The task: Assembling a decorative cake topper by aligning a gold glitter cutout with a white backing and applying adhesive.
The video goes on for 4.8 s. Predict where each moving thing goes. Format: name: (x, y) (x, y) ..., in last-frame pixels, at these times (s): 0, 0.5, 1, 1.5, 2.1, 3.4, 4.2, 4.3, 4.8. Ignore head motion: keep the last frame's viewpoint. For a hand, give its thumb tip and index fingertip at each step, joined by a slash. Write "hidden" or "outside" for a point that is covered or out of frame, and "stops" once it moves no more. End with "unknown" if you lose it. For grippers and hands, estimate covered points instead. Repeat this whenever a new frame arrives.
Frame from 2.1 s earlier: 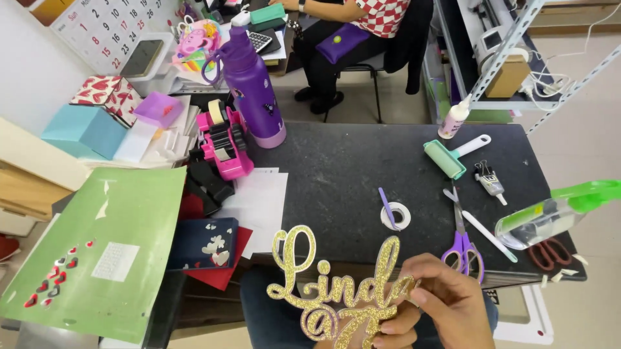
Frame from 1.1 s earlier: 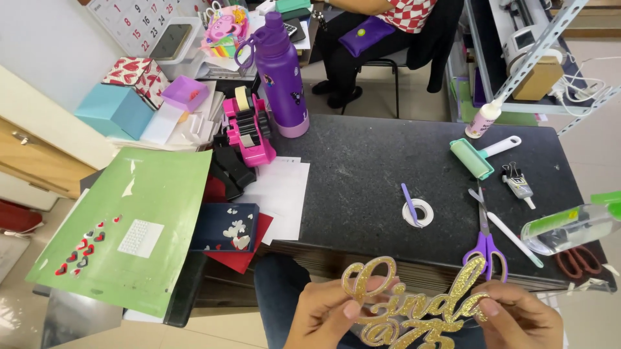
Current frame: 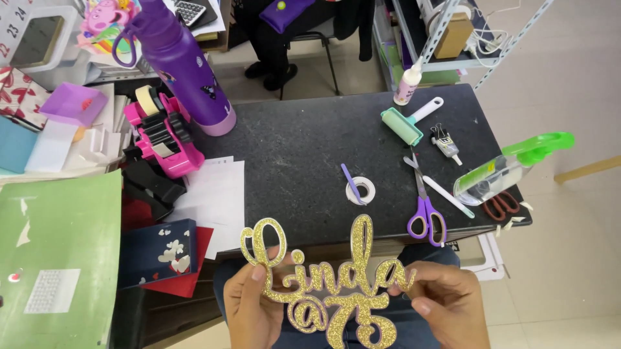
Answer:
gold glitter cake topper with white backing: (330, 283) (330, 277) (332, 260) (277, 218) (300, 210) (317, 224) (317, 230) (318, 231) (320, 235)
clear acrylic stick: hidden hidden (433, 233) (404, 255) (402, 267) hidden hidden hidden hidden
left hand: (260, 267)/(279, 250) (266, 266)/(286, 248) (303, 271)/(296, 238) (266, 236)/(265, 233) (282, 228)/(282, 220) (318, 262)/(324, 236) (322, 268)/(326, 238) (321, 266)/(325, 239) (323, 260)/(330, 242)
right hand: (415, 298)/(404, 275) (402, 278)/(400, 267) (388, 252)/(385, 245) (401, 252)/(391, 237) (401, 265)/(389, 252) (377, 281)/(374, 257) (353, 290)/(352, 280) stops

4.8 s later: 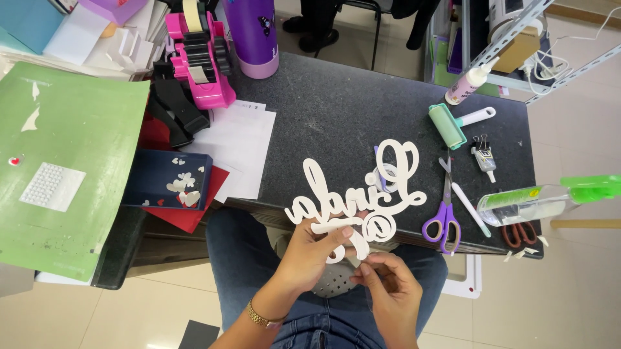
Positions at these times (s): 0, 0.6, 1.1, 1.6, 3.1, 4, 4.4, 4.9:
gold glitter cake topper with white backing: (354, 204) (356, 205) (357, 205) (360, 206) (364, 204) (364, 203) (366, 204) (366, 208)
left hand: (352, 229)/(360, 214) (357, 225)/(359, 216) (358, 225)/(359, 220) (360, 226)/(359, 224) (361, 226)/(365, 222) (360, 221)/(365, 214) (362, 223)/(368, 221) (362, 224)/(362, 229)
right hand: (365, 268)/(367, 260) (366, 266)/(369, 259) (365, 266)/(369, 258) (366, 266)/(369, 255) (365, 253)/(364, 250) (368, 255)/(368, 248) stops

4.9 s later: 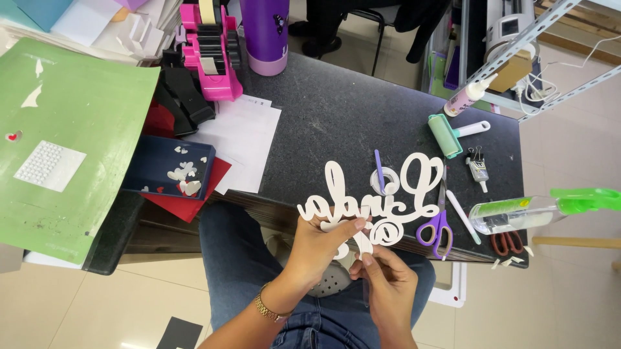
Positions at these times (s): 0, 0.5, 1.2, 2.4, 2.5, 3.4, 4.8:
gold glitter cake topper with white backing: (369, 207) (370, 209) (354, 246) (327, 223) (329, 224) (331, 187) (328, 182)
clear acrylic stick: (366, 260) (366, 263) hidden hidden hidden hidden (376, 188)
glue tube with black binder clip: (477, 170) (477, 170) (477, 170) (477, 170) (477, 170) (477, 170) (489, 153)
left hand: (366, 220)/(366, 225) (365, 222)/(362, 229) (340, 241)/(350, 230) (319, 222)/(315, 231) (324, 222)/(321, 228) (303, 177)/(311, 170) (304, 199)/(302, 199)
right hand: (366, 257)/(364, 247) (366, 259)/(368, 251) (399, 260)/(403, 255) (366, 271)/(363, 256) (362, 270)/(358, 256) (371, 209)/(362, 200) (484, 167)/(495, 151)

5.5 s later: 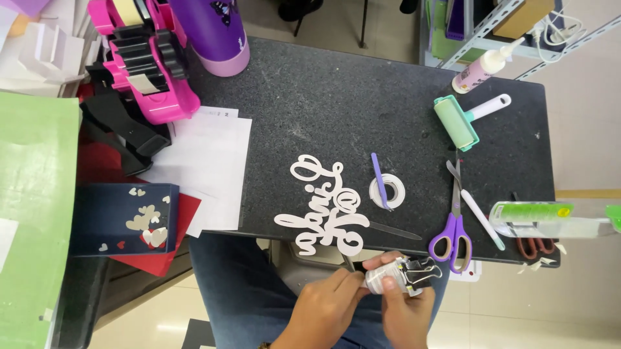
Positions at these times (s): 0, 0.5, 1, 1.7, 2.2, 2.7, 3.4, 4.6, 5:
gold glitter cake topper with white backing: (323, 207) (323, 207) (323, 207) (323, 207) (323, 207) (323, 207) (323, 207) (328, 212) (330, 220)
glue tube with black binder clip: (390, 277) (394, 291) (372, 297) (362, 260) (362, 261) (358, 259) (439, 341) (412, 229) (400, 213)
small white glue cap: hidden (363, 307) hidden hidden hidden hidden hidden (295, 151) (295, 151)
left hand: (367, 286)/(362, 284) (374, 321)/(367, 326) (354, 316)/(353, 331) (342, 264)/(335, 263) (341, 266)/(336, 263) (340, 271)/(338, 259) unknown
right hand: (388, 278)/(385, 264) (394, 294)/(383, 287) (389, 319)/(365, 258) (366, 226)/(358, 216) (368, 220)/(359, 214) (390, 248)/(383, 232) (414, 345)/(400, 345) (407, 221)/(394, 227) (392, 207)/(398, 208)

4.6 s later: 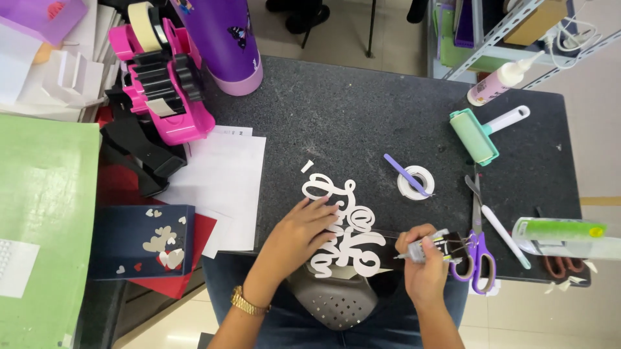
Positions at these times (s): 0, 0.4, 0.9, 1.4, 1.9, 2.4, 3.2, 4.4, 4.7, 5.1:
glue tube with black binder clip: (431, 248) (422, 234) (402, 253) (372, 271) (365, 265) (366, 265) (366, 266) (388, 271) stops
left hand: (333, 234)/(339, 218) (334, 233)/(335, 227) (332, 226)/(329, 225) (328, 222)/(327, 220) (327, 219)/(327, 219) stops
right hand: (425, 238)/(411, 244) (408, 224)/(414, 225) (391, 251)/(398, 243) (358, 265)/(373, 263) (353, 261)/(367, 259) (358, 258)/(370, 262) (357, 261)/(369, 260) (379, 264)/(394, 273) (379, 262)/(392, 271) (378, 264)/(398, 264)

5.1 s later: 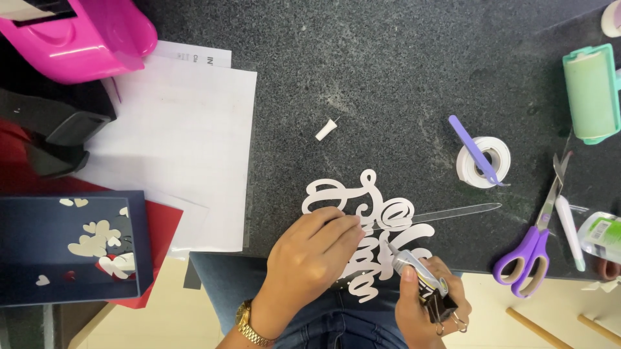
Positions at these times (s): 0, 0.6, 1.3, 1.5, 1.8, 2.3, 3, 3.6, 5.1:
glue tube with black binder clip: (421, 279) (416, 277) (420, 279) (439, 280) (457, 275) (438, 272) (457, 270) stops
right hand: (409, 271)/(438, 277) (404, 271)/(428, 274) (406, 273)/(430, 282) (429, 277)/(434, 276) (446, 264)/(458, 275) (426, 264)/(451, 271) (451, 257)/(460, 266) (444, 259)/(462, 270) (452, 258)/(472, 269)

